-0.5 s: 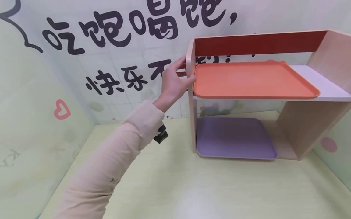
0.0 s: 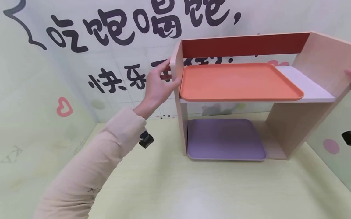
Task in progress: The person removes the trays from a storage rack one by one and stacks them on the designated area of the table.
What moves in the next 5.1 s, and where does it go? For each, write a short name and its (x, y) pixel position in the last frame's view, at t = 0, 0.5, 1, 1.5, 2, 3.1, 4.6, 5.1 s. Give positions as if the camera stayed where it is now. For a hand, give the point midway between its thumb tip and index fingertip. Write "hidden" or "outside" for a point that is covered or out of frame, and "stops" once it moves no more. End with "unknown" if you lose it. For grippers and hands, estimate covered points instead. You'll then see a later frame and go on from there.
wooden two-tier storage rack: (256, 100) (231, 102) (204, 102) (189, 101) (182, 100) stops
orange plastic tray: (236, 82) (212, 83) (187, 85) (174, 84) (168, 84) stops
purple plastic tray: (223, 139) (208, 140) (190, 141) (180, 141) (175, 140) stops
left hand: (172, 67) (148, 70) (120, 74) (104, 75) (99, 74) (102, 71) stops

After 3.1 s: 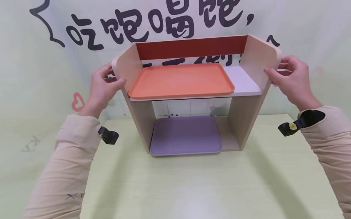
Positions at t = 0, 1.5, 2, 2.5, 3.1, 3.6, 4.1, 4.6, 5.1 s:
orange plastic tray: (182, 81) (181, 81) (181, 81) (181, 81) (180, 81) (180, 82) (183, 83) (185, 85) (186, 88)
right hand: (263, 68) (263, 76) (234, 81) (226, 82) (223, 84) (224, 84) (227, 88) (229, 94) (231, 98)

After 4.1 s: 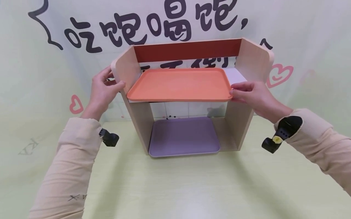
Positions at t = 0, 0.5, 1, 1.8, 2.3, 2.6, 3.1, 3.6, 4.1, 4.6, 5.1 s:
orange plastic tray: (182, 84) (183, 86) (184, 88) (185, 89) (186, 90) (187, 92) (189, 94) (191, 97) stops
right hand: (224, 89) (226, 94) (228, 98) (225, 84) (226, 85) (227, 88) (230, 92) (232, 97) (234, 99) (235, 90) (234, 90)

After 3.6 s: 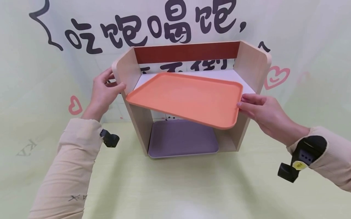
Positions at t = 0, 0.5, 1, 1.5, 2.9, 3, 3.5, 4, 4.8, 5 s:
orange plastic tray: (191, 99) (193, 100) (193, 100) (193, 100) (198, 99) (198, 100) (206, 103) (214, 135) (200, 169) (197, 176)
right hand: (232, 99) (233, 100) (235, 92) (233, 91) (238, 86) (240, 87) (256, 89) (261, 109) (237, 140) (231, 147)

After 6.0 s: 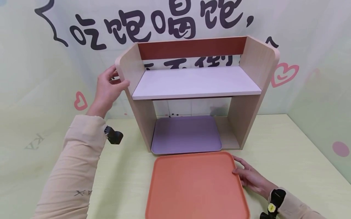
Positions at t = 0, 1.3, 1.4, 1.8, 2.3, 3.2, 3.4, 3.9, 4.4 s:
purple plastic tray: (186, 134) (186, 134) (186, 134) (186, 134) (186, 134) (186, 134) (185, 134) (186, 137) (188, 142)
right hand: (227, 164) (225, 162) (225, 162) (224, 161) (223, 150) (215, 143) (215, 143) (215, 148) (217, 156)

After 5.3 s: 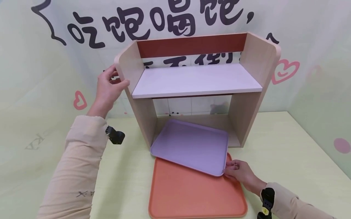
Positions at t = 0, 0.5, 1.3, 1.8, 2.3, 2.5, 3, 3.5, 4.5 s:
purple plastic tray: (192, 147) (193, 147) (193, 147) (194, 151) (195, 152) (195, 152) (196, 152) (196, 151) (202, 152)
right hand: (220, 167) (225, 145) (222, 144) (224, 150) (225, 151) (224, 150) (226, 148) (226, 146) (234, 144)

